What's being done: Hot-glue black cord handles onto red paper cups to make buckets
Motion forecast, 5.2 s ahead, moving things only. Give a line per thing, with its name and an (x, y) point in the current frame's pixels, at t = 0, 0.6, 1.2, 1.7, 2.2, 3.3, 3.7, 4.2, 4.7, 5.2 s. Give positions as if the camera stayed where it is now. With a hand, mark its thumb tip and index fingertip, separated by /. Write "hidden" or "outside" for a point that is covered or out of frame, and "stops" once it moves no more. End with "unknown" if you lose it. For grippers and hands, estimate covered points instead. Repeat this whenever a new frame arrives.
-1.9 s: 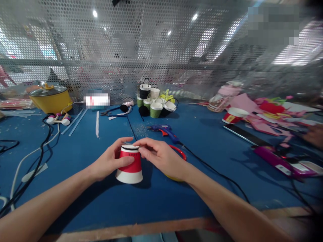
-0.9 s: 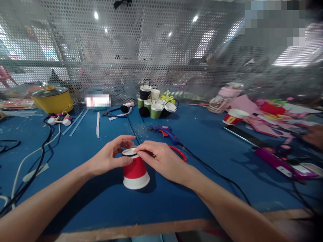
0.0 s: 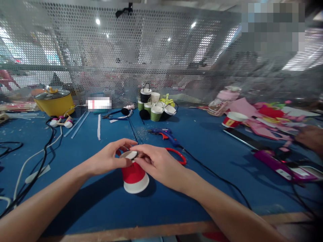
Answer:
red and white paper cup: (134, 173) (109, 130) (143, 168) (146, 176) (145, 176) (139, 157) stops
blue hot glue gun: (165, 134) (165, 134) (165, 134) (165, 134) (165, 134) (167, 144) (164, 153) stops
black cord: (136, 141) (132, 165) (139, 148) (141, 147) (134, 141) (134, 135) stops
ball of black cord: (125, 112) (130, 114) (138, 125) (133, 114) (133, 110) stops
left hand: (131, 161)/(138, 146) (107, 129)/(103, 115) (136, 162)/(138, 145) (139, 168)/(142, 151) (139, 168)/(142, 151) (132, 156)/(131, 141) (132, 156)/(130, 141) (131, 156)/(130, 141) stops
right hand: (138, 158)/(131, 155) (141, 183)/(137, 182) (170, 139)/(172, 138) (133, 121)/(134, 118) (162, 128)/(164, 129) (160, 152)/(163, 156) (159, 160)/(164, 164) stops

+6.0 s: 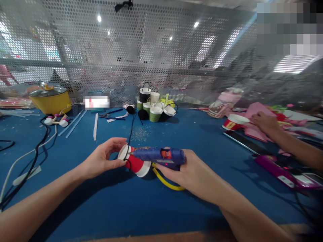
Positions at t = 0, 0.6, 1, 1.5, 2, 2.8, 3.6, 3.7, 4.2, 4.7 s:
red and white paper cup: (135, 163) (135, 162) (135, 162) (135, 163) (135, 163) (135, 161) (128, 154) (126, 148) (123, 135) (131, 155)
blue hot glue gun: (159, 156) (161, 153) (161, 152) (161, 158) (161, 155) (161, 148) (160, 132) (159, 135) (164, 139) (164, 139)
black cord: (130, 138) (130, 139) (130, 138) (130, 139) (130, 139) (130, 138) (129, 136) (130, 132) (121, 147) (137, 146)
left hand: (126, 163)/(127, 142) (126, 164)/(128, 142) (126, 166)/(128, 141) (126, 164)/(127, 139) (125, 165)/(127, 137) (125, 164)/(127, 136) (121, 153)/(120, 132) (119, 149)/(117, 127) (111, 138)/(102, 119) (123, 155)/(121, 134)
right hand: (157, 165)/(164, 170) (156, 161)/(161, 166) (156, 160)/(161, 166) (156, 165)/(161, 170) (157, 164)/(163, 169) (154, 155)/(164, 165) (158, 134)/(165, 141) (159, 135)/(165, 141) (122, 159)/(118, 142) (147, 136)/(148, 143)

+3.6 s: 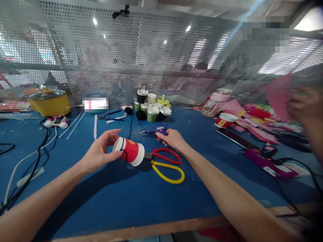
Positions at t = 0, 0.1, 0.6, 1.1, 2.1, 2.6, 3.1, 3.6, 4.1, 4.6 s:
red and white paper cup: (130, 151) (127, 146) (124, 134) (132, 152) (143, 172) (144, 174) (145, 175) (144, 175) (134, 151) (133, 149)
black cord: (130, 135) (131, 131) (123, 145) (137, 143) (138, 151) (137, 154) (136, 159) (136, 159) (127, 145) (130, 142)
left hand: (123, 151)/(121, 131) (121, 147)/(118, 127) (114, 136)/(105, 119) (125, 153)/(123, 133) (134, 169)/(135, 146) (133, 172)/(136, 147) (134, 173)/(138, 149) (133, 172)/(137, 149) (126, 153)/(124, 134) (127, 157)/(126, 136)
right hand: (156, 133)/(162, 139) (157, 134)/(162, 139) (124, 156)/(119, 141) (146, 134)/(147, 140) (141, 136)/(144, 143) (137, 141)/(139, 147) (135, 147)/(136, 153) (133, 148)/(134, 155) (133, 158)/(134, 140) (130, 158)/(132, 141)

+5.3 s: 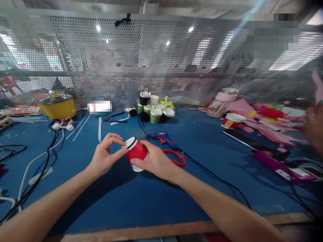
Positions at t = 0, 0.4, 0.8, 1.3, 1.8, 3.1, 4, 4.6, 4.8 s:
red and white paper cup: (136, 152) (136, 152) (137, 152) (137, 150) (134, 150) (138, 161) (135, 158) stops
blue hot glue gun: (163, 136) (163, 136) (163, 136) (163, 136) (163, 136) (162, 132) (160, 146) (157, 151) (158, 150)
black cord: (132, 144) (132, 144) (132, 144) (132, 144) (129, 148) (142, 148) (134, 146) stops
left hand: (126, 150)/(124, 145) (125, 149)/(124, 149) (126, 150)/(124, 150) (127, 151)/(126, 151) (134, 160)/(128, 140) (132, 166)/(133, 146) (132, 161)/(131, 145) stops
right hand: (130, 161)/(134, 147) (131, 160)/(135, 146) (130, 161)/(136, 144) (132, 161)/(137, 142) (134, 158)/(135, 140) (168, 137)/(170, 132) (155, 154)/(162, 161) (153, 159)/(163, 163) (154, 159)/(162, 163)

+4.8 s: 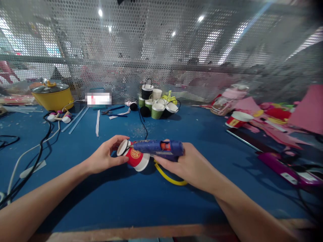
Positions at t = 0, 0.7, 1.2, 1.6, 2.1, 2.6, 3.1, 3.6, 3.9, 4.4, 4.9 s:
red and white paper cup: (134, 156) (134, 157) (134, 159) (134, 160) (134, 160) (134, 159) (134, 158) (132, 154) (131, 155) (128, 161) (129, 167)
blue hot glue gun: (159, 149) (161, 146) (162, 148) (162, 148) (161, 149) (162, 147) (162, 130) (164, 129) stops
black cord: (131, 145) (131, 146) (130, 148) (130, 149) (130, 149) (130, 148) (138, 146) (138, 141) (138, 139) (129, 147) (131, 150)
left hand: (130, 159)/(129, 140) (129, 160)/(131, 141) (128, 162)/(131, 138) (128, 164)/(132, 137) (127, 164)/(132, 137) (128, 164)/(132, 137) (129, 163)/(130, 136) (126, 158)/(125, 139) (124, 157)/(126, 138) (122, 156)/(130, 139) (122, 163)/(133, 141)
right hand: (154, 157)/(163, 162) (156, 155)/(163, 161) (158, 155)/(160, 160) (157, 155)/(164, 161) (157, 159)/(166, 164) (158, 155)/(164, 161) (159, 140)/(164, 142) (166, 129)/(169, 135) (149, 130)/(146, 131) (136, 145)/(140, 149) (136, 144)/(139, 148)

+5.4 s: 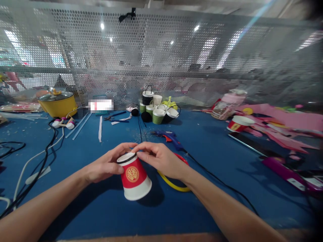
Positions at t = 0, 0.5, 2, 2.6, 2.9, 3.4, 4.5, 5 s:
black cord: (132, 157) (131, 155) (129, 159) (129, 157) (129, 158) (131, 157) (135, 162) (139, 149)
left hand: (125, 171)/(137, 147) (127, 164)/(130, 151) (125, 164)/(127, 158) (131, 160)/(127, 157) (134, 167)/(129, 156) (136, 169)/(134, 153) (132, 165)/(136, 152) (132, 166)/(135, 145)
right hand: (138, 153)/(133, 154) (138, 153)/(134, 155) (137, 156)/(131, 157) (137, 155)/(132, 158) (137, 156)/(130, 158) (136, 154)/(131, 155) (136, 154)/(129, 155) (162, 134)/(160, 134)

